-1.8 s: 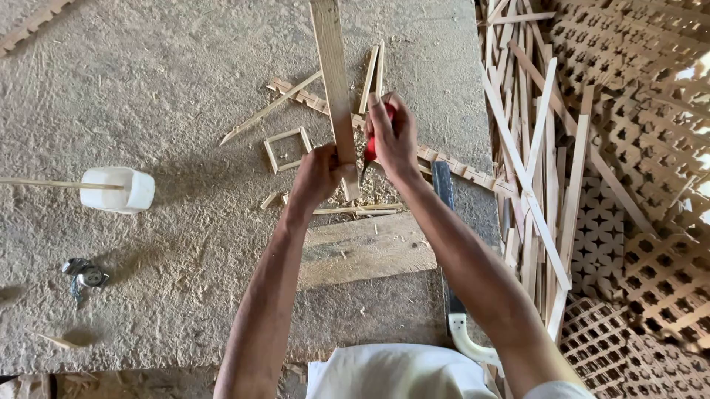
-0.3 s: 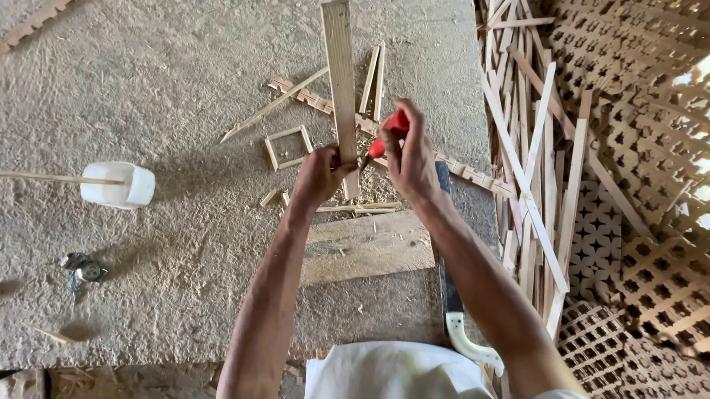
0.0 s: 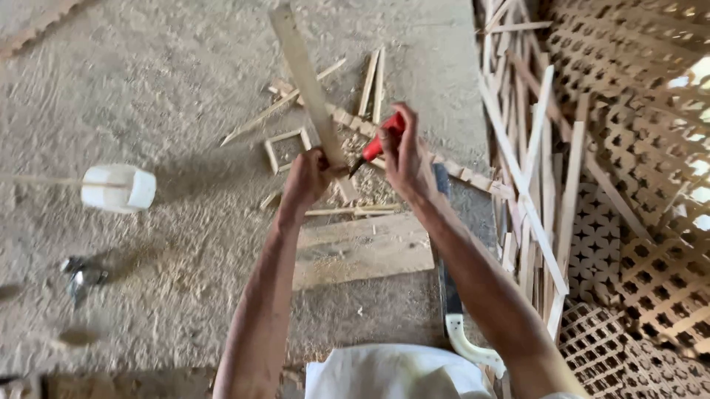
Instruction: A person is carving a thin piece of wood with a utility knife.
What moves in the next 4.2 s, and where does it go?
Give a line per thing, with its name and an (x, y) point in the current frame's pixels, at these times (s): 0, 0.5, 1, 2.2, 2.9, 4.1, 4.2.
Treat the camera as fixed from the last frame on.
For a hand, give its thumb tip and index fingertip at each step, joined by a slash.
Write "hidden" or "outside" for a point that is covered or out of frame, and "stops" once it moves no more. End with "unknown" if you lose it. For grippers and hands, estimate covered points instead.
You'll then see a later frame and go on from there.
flat wooden slat: (314, 102) (327, 104) (325, 107) (314, 269) (353, 293) (344, 291) (344, 291)
red-handled utility knife: (377, 142) (362, 155) (367, 153) (374, 230) (380, 244) (364, 233) (365, 234)
left hand: (354, 170)/(339, 162) (351, 174)/(341, 168) (351, 176)/(342, 167) (339, 225)/(342, 216) (347, 236)/(352, 218) (352, 230)/(344, 220) (350, 230)/(344, 219)
right hand: (381, 133)/(390, 109) (355, 153)/(359, 126) (366, 142)/(370, 121) (380, 244)/(368, 224) (390, 276)/(382, 242) (366, 251)/(366, 226) (367, 255)/(366, 226)

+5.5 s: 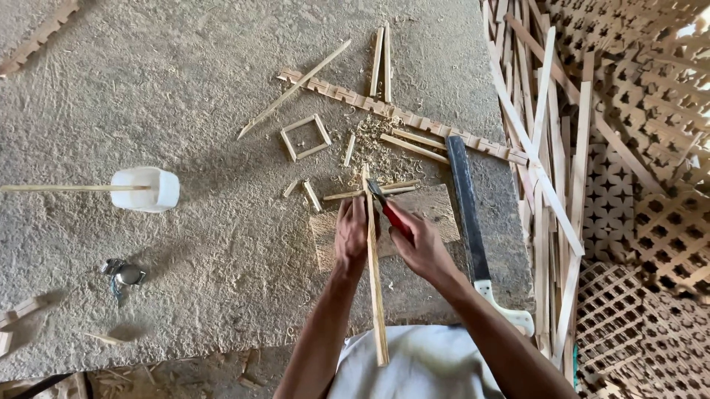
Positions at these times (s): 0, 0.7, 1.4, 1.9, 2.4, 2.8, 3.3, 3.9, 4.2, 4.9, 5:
flat wooden slat: (374, 266) (377, 266) (370, 266) (370, 265) (372, 265) (375, 264) (373, 264) (380, 262) (387, 263) stops
right hand: (394, 232)/(386, 200) (390, 219)/(385, 193) (389, 226)/(386, 201) (387, 222)/(384, 198) (389, 225)/(383, 199) (390, 219)/(385, 195) (384, 223)/(379, 195) (399, 229)/(394, 202) (409, 235)/(402, 211) stops

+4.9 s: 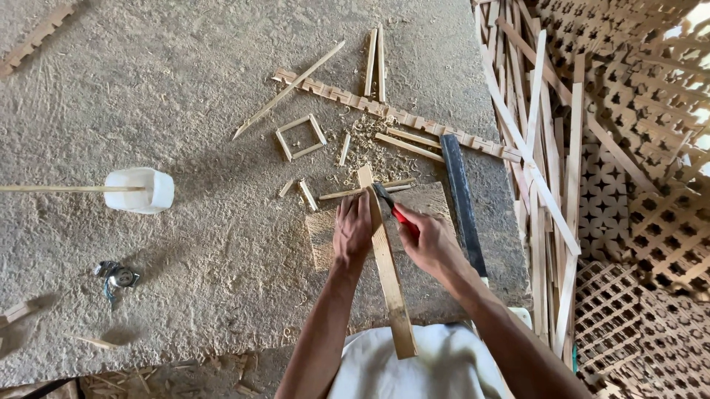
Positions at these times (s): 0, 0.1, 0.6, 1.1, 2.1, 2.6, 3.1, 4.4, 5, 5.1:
red-handled utility knife: (397, 212) (397, 213) (393, 207) (389, 195) (398, 212) (396, 214) (392, 203) (396, 212) stops
right hand: (405, 230)/(395, 206) (405, 232)/(396, 207) (397, 224)/(391, 201) (393, 212)/(385, 191) (402, 227)/(395, 204) (400, 229)/(394, 207) (395, 221)/(385, 197) (400, 227)/(393, 204) stops

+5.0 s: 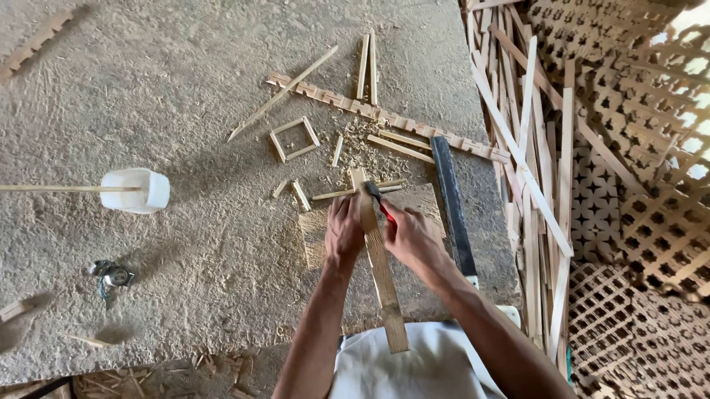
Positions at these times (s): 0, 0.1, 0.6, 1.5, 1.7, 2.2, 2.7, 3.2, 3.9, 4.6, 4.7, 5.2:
flat wooden slat: (378, 260) (378, 259) (377, 262) (376, 260) (376, 259) (376, 259) (371, 260) (366, 262) (369, 261) (366, 259) stops
red-handled utility knife: (385, 209) (384, 208) (377, 190) (384, 205) (385, 203) (378, 189) (382, 192) (376, 191) stops
left hand: (357, 216)/(362, 200) (356, 216)/(361, 198) (359, 211)/(363, 202) (351, 218)/(358, 196) (351, 214)/(359, 194) (354, 213)/(359, 201) (356, 204)/(358, 196) (360, 205)/(356, 211) (365, 206)/(358, 210) (364, 206)/(356, 206) (364, 207)/(357, 208) (363, 201)/(358, 201)
right hand: (388, 224)/(381, 201) (388, 224)/(380, 201) (380, 208)/(368, 187) (388, 226)/(381, 205) (388, 223)/(380, 200) (379, 208)/(373, 185) (387, 216)/(377, 192) (380, 215)/(372, 192) (376, 208)/(369, 185) stops

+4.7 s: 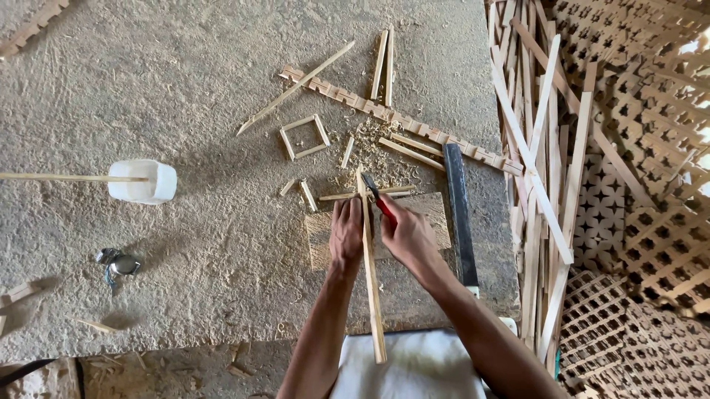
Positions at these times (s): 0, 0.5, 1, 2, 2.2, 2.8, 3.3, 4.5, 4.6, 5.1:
flat wooden slat: (369, 266) (366, 267) (364, 266) (361, 265) (355, 264) (314, 253) (294, 163) (276, 234) (260, 250) (278, 250)
red-handled utility knife: (382, 203) (387, 212) (393, 220) (394, 222) (412, 214) (441, 202) stops
hand saw with white handle: (464, 238) (464, 238) (464, 238) (464, 238) (464, 238) (464, 238) (484, 239) (476, 220) (474, 219) (442, 218)
left hand: (371, 214)/(364, 213) (371, 209)/(365, 208) (364, 207)/(359, 206) (367, 210)/(359, 205) (370, 207)/(362, 199) (353, 204)/(350, 196) (355, 189)/(340, 171) (294, 242)/(308, 259) (285, 255)/(302, 262) (300, 247)/(311, 265)
right hand: (383, 219)/(378, 194) (381, 221)/(380, 195) (382, 227)/(384, 203) (398, 218)/(404, 190) (416, 206)/(424, 180) (460, 287)/(493, 255) (494, 287)/(490, 273) (475, 274)/(474, 274) (472, 270)/(471, 263) (446, 265)/(445, 259)

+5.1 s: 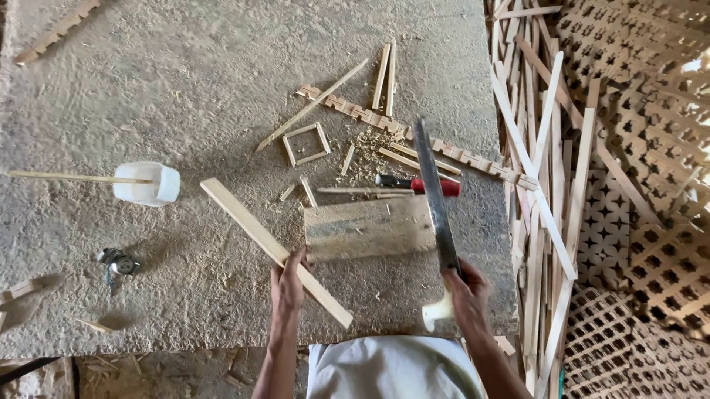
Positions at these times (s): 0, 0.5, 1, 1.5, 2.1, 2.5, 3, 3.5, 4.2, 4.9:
flat wooden slat: (276, 252) (245, 204) (307, 119) (308, 116) (301, 123) (319, 136) (308, 132) (314, 136) (327, 151) (300, 148)
hand saw with white handle: (440, 224) (432, 189) (412, 203) (402, 211) (383, 200) (378, 192) (389, 218) (375, 188) (387, 211) (431, 270)
rectangular wooden board: (372, 227) (368, 198) (375, 196) stops
left hand: (298, 249)/(309, 268) (283, 206)/(300, 225) (359, 172)/(348, 182) (349, 176)/(346, 166) (356, 166)/(353, 160) (368, 174)/(357, 178) (357, 171)/(348, 157) (361, 178)/(352, 164) (372, 186)/(363, 189) (357, 182)/(347, 184)
right hand: (444, 272)/(443, 266) (433, 235)/(434, 228) (422, 253)/(422, 235) (409, 255)/(404, 232) (397, 252)/(397, 225) (394, 240)/(391, 211) (406, 278)/(409, 248) (389, 231)/(386, 203) (406, 259)/(398, 227) (454, 324)/(452, 292)

